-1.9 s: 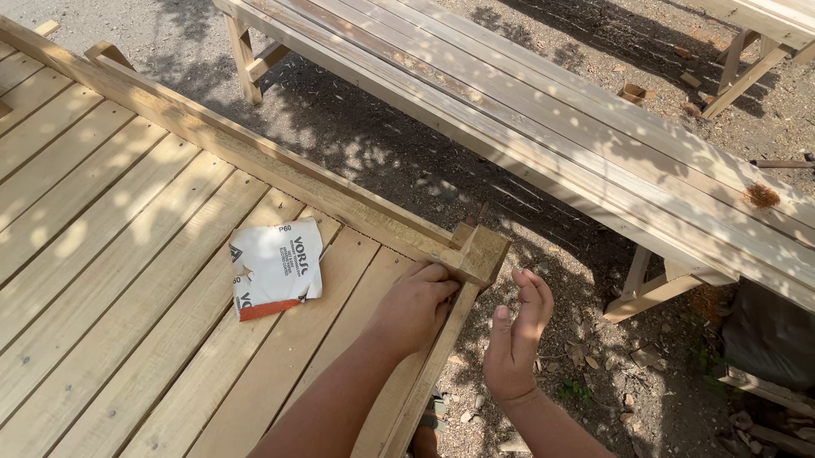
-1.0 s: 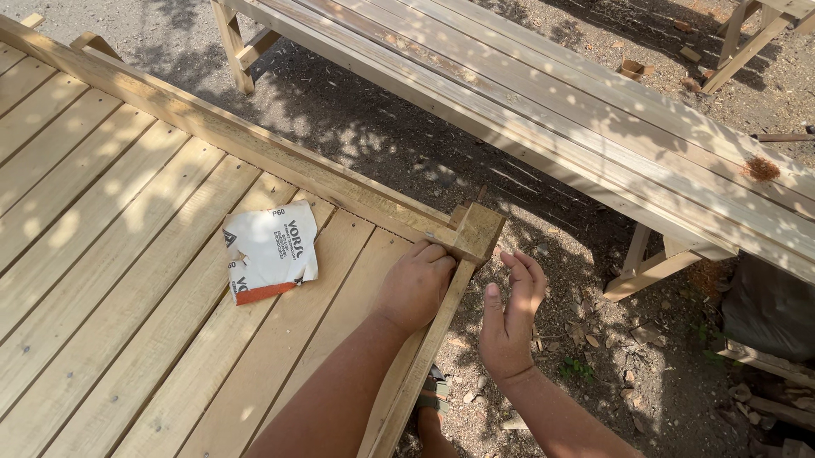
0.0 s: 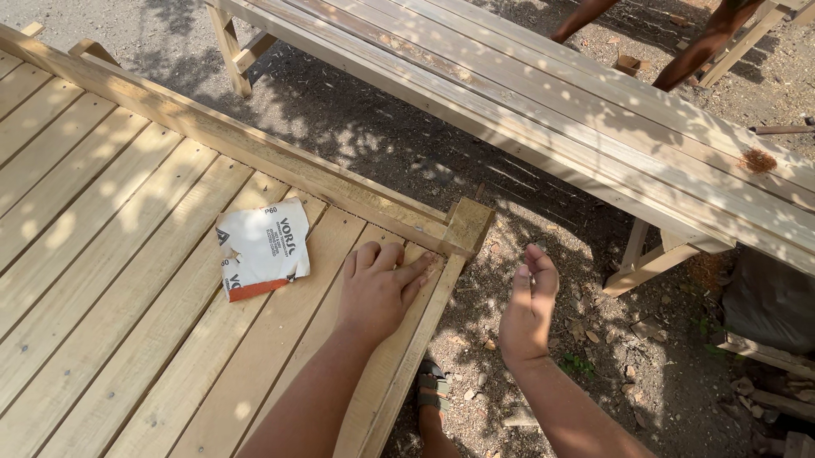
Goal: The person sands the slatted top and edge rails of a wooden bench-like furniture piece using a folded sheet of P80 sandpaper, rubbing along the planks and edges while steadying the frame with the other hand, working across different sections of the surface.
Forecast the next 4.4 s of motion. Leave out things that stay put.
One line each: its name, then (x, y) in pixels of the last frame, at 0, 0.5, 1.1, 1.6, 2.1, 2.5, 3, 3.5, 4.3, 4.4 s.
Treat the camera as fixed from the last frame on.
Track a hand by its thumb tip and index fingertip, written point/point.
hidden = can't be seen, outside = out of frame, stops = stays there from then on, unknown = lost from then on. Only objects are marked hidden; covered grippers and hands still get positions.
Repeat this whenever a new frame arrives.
white and orange sandpaper sheet: (264, 248) (264, 248) (264, 248) (264, 248) (264, 248) (266, 246) (304, 428) (394, 271) (370, 315) (322, 419)
left hand: (422, 281)/(426, 259) (437, 259)/(433, 259) (412, 278)/(410, 263) (449, 281)/(443, 278) (431, 270)/(426, 272) (340, 274)/(275, 196) (352, 444)/(371, 410) (408, 310)/(441, 261) (389, 366)/(415, 313) outside/(370, 412)
right hand: (524, 269)/(531, 248) (513, 271)/(519, 252) (509, 272)/(516, 253) (513, 270)/(519, 253) (515, 272)/(520, 255) (533, 275)/(542, 260) (472, 277)/(478, 257) (490, 264)/(496, 242) (427, 250)/(472, 216) (404, 260)/(436, 218)

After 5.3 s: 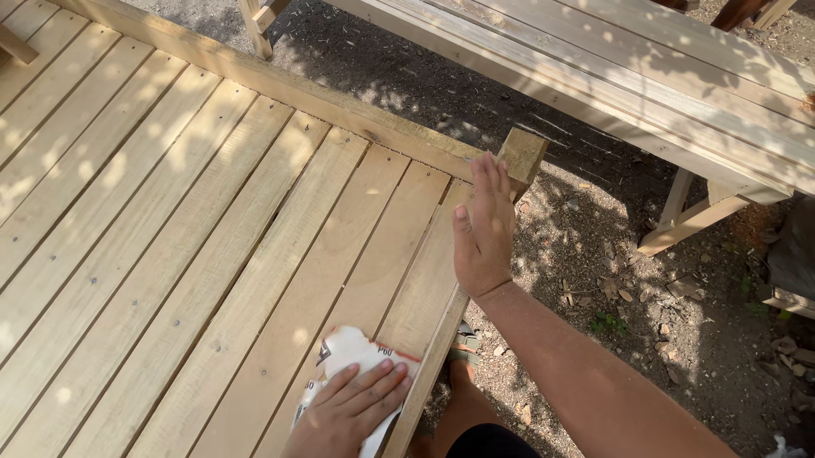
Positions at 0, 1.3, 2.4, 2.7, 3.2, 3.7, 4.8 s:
white and orange sandpaper sheet: (357, 388) (434, 207) (354, 384) (401, 289) (349, 392) (437, 207) (468, 171)
left hand: (381, 420)/(409, 373) (461, 257)/(477, 215) (387, 414)/(414, 371) (410, 344)/(444, 288) (384, 420)/(413, 379) (471, 250)/(486, 208) (495, 184)/(474, 135)
right hand: (462, 204)/(480, 156) (479, 204)/(485, 159) (481, 203)/(509, 160) (478, 206)/(507, 159) (478, 202)/(501, 159) (482, 200)/(504, 162) (547, 106)/(534, 85)

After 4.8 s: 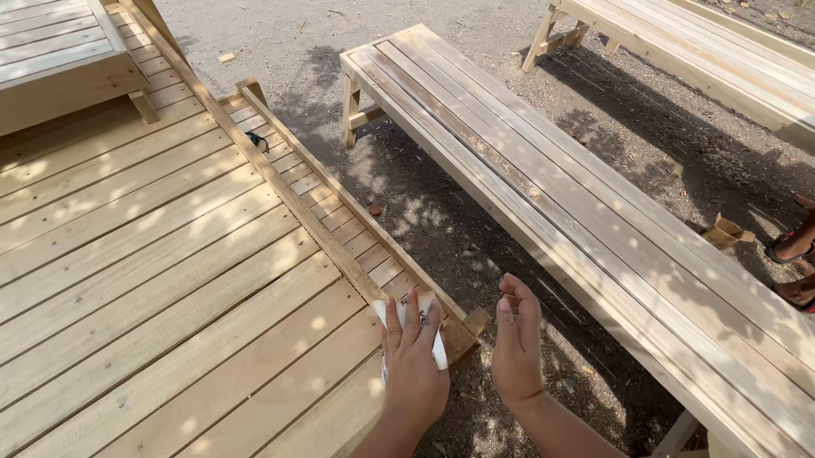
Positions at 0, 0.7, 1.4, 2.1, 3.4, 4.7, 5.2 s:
white and orange sandpaper sheet: (413, 333) (249, 149) (332, 255) (340, 274) (311, 240) (276, 193) (311, 235)
left hand: (439, 353)/(437, 301) (277, 144)/(279, 135) (350, 274)/(347, 237) (362, 284)/(357, 256) (334, 256)/(328, 227) (299, 198)/(298, 185) (335, 240)/(328, 223)
right hand: (506, 304)/(506, 278) (418, 337)/(423, 341) (409, 279)/(394, 286) (364, 246)/(355, 254) (381, 257)/(375, 264) (394, 247)/(384, 259) (411, 254)/(402, 266)

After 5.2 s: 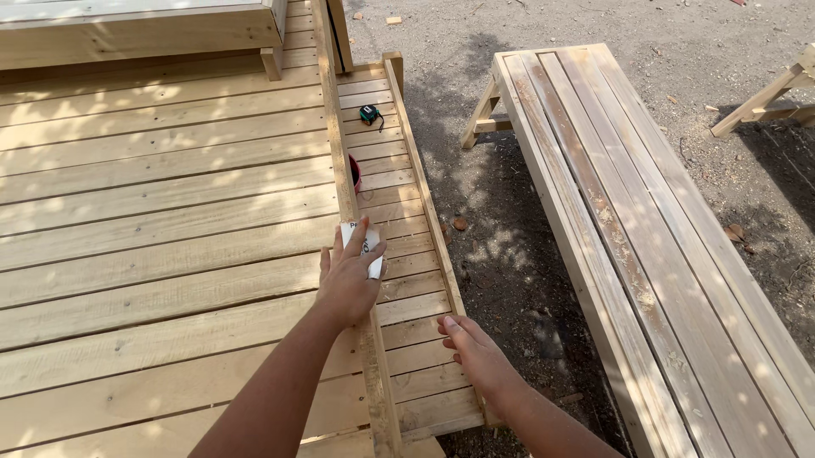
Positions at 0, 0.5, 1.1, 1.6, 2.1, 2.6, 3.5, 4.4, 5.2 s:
white and orange sandpaper sheet: (362, 249) (343, 409) (377, 373) (376, 347) (377, 318) (395, 329) (374, 207) (402, 360) (382, 200)
left hand: (382, 267)/(385, 243) (335, 394)/(342, 384) (338, 340)/(340, 340) (283, 313)/(286, 311) (289, 306)/(291, 297) (290, 307)/(291, 295) (299, 275)/(289, 252) (302, 265)/(293, 241) (303, 271)/(289, 242)
right hand: (453, 320)/(440, 323) (393, 400)/(380, 347) (395, 353)/(387, 339) (373, 371)/(390, 380) (371, 312)/(397, 270) (383, 305)/(411, 276) (358, 176)/(377, 178) (388, 321)/(410, 327) (368, 176)/(385, 184)

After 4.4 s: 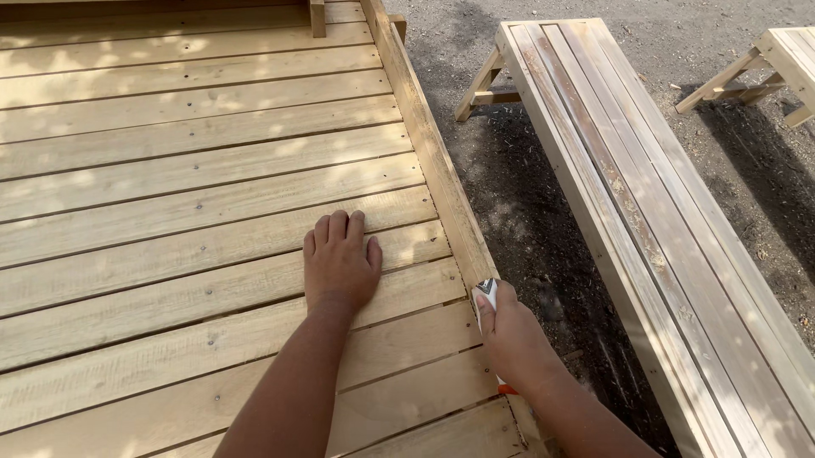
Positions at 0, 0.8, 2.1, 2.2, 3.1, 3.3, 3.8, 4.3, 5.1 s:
white and orange sandpaper sheet: (493, 331) (435, 172) (425, 136) (431, 154) (481, 292) (447, 198) (450, 218) (504, 366) (422, 147)
right hand: (479, 294)/(492, 299) (422, 146)/(435, 156) (410, 109)/(426, 117) (416, 124)/(431, 131) (463, 255)/(480, 260) (431, 167)/(447, 171) (437, 192)/(453, 197) (487, 325)/(504, 324) (408, 120)/(423, 125)

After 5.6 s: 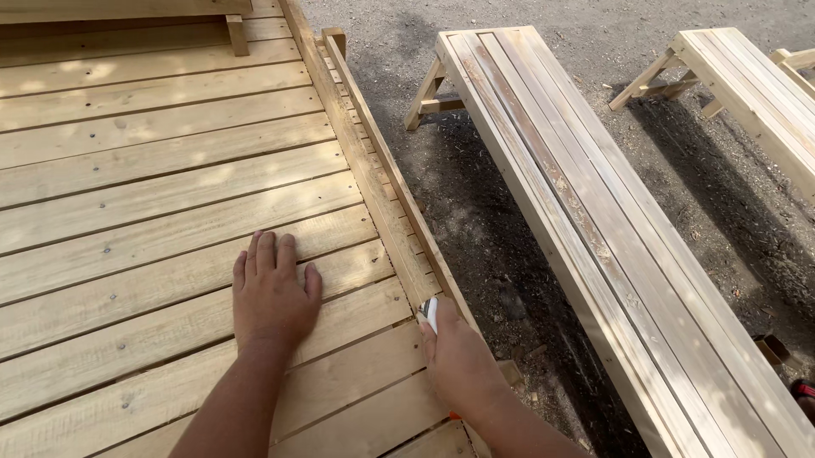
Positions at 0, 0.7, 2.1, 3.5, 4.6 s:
white and orange sandpaper sheet: (437, 350) (351, 173) (354, 156) (368, 176) (463, 389)
left hand: (309, 268)/(286, 238) (309, 284)/(283, 252) (320, 281)/(296, 247) (319, 281)/(295, 246) (313, 266)/(287, 233)
right hand: (423, 322)/(438, 319) (341, 153)/(351, 155) (347, 105)/(355, 129) (348, 146)/(369, 151) (440, 352)/(461, 357)

